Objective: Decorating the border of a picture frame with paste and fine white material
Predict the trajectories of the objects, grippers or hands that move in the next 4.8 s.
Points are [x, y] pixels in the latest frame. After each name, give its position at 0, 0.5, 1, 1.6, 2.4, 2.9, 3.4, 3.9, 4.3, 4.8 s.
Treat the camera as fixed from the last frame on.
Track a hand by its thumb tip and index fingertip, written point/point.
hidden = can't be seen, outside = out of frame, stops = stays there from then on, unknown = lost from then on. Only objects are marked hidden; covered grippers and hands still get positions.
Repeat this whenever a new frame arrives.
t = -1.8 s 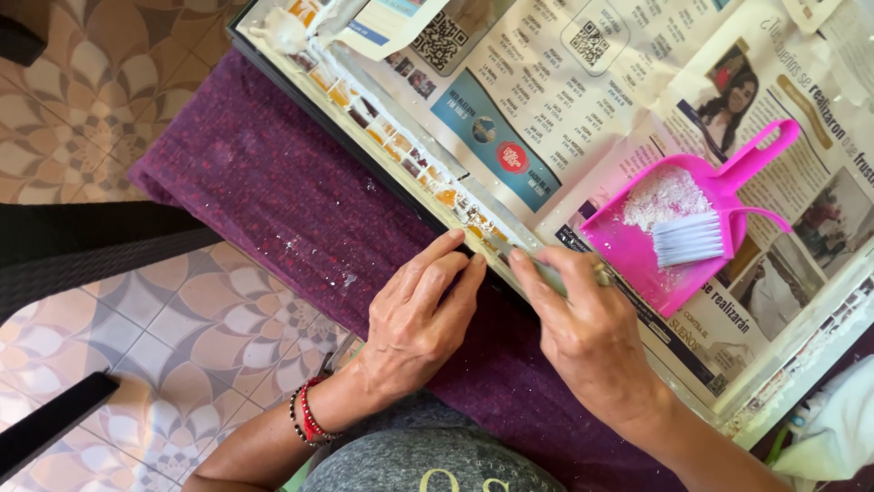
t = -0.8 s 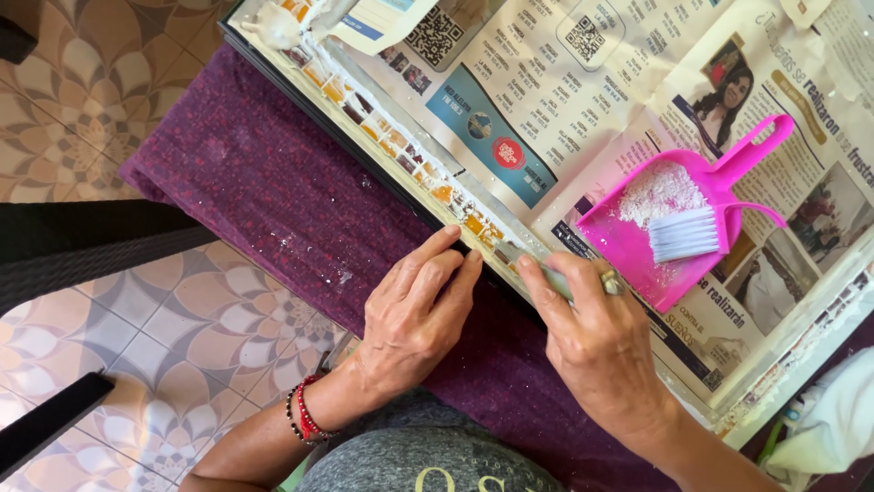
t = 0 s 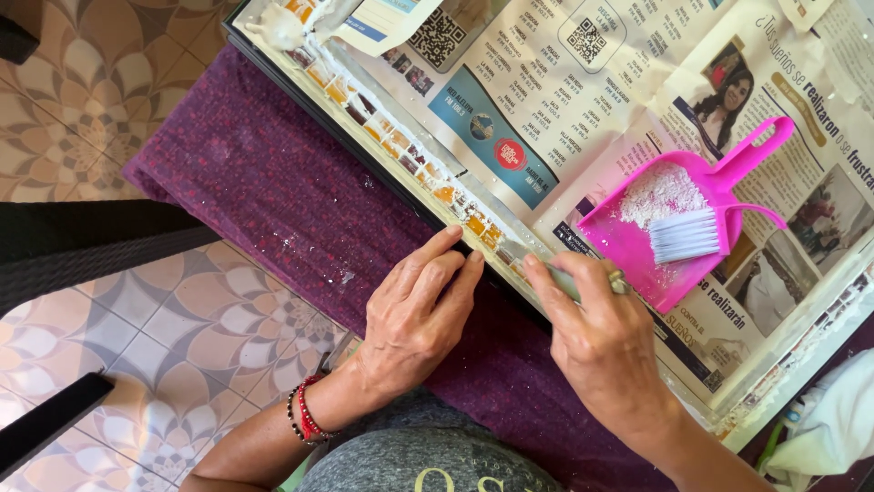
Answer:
small craft knife with pale green handle: [556, 277] [543, 272] [546, 276] [530, 256] [520, 238] [524, 249] stops
right hand: [565, 276]/[529, 256] [558, 272]/[520, 249] [550, 279]/[520, 257] [534, 256]/[504, 231] [535, 243]/[494, 216] [529, 250]/[495, 227] stops

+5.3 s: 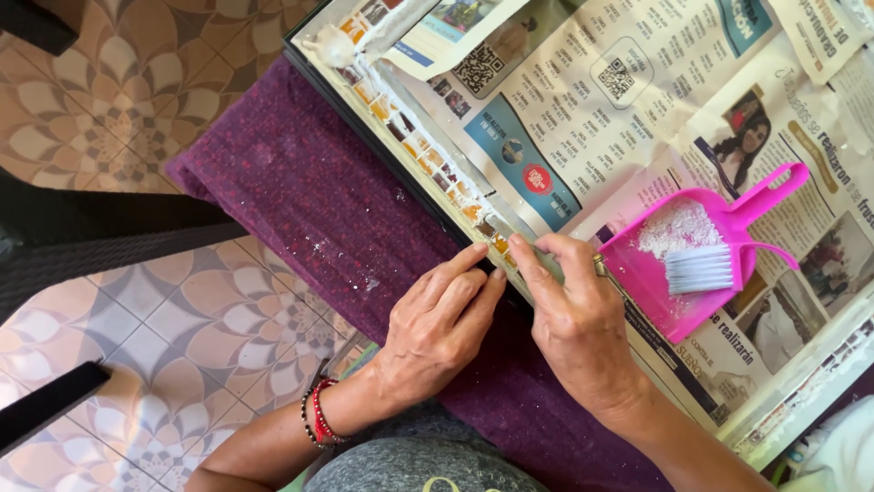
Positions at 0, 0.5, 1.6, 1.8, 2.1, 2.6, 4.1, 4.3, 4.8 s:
small craft knife with pale green handle: [544, 260] [529, 244] [539, 251] [532, 243] [530, 247] [526, 241] stops
right hand: [547, 261]/[515, 234] [531, 247]/[500, 219] [550, 258]/[507, 226] [537, 248]/[500, 218] [535, 249]/[502, 222] [525, 244]/[492, 218] [533, 253]/[495, 226] [527, 243]/[489, 219] [532, 246]/[492, 222]

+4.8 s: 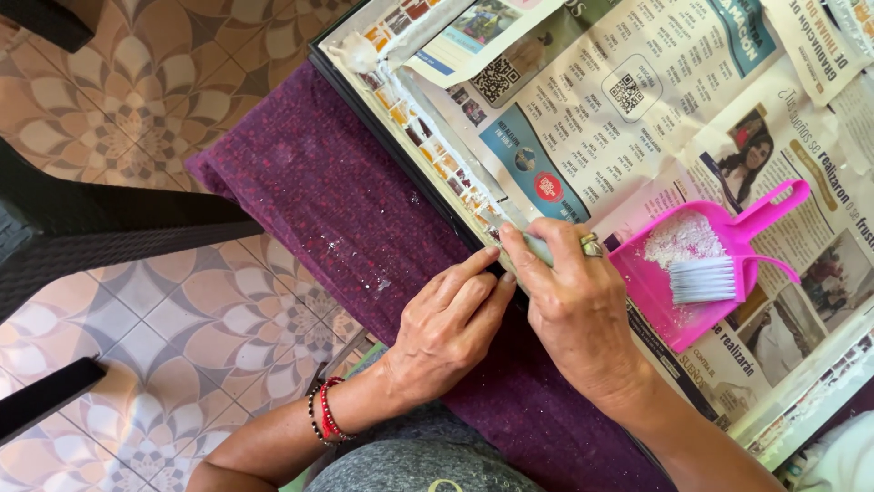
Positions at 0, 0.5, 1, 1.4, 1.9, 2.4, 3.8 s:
right hand: [543, 250]/[504, 225] [543, 251]/[505, 227] [543, 254]/[503, 224] [526, 241]/[495, 211] [530, 238]/[500, 210] [549, 255]/[511, 221] [538, 244]/[507, 215]

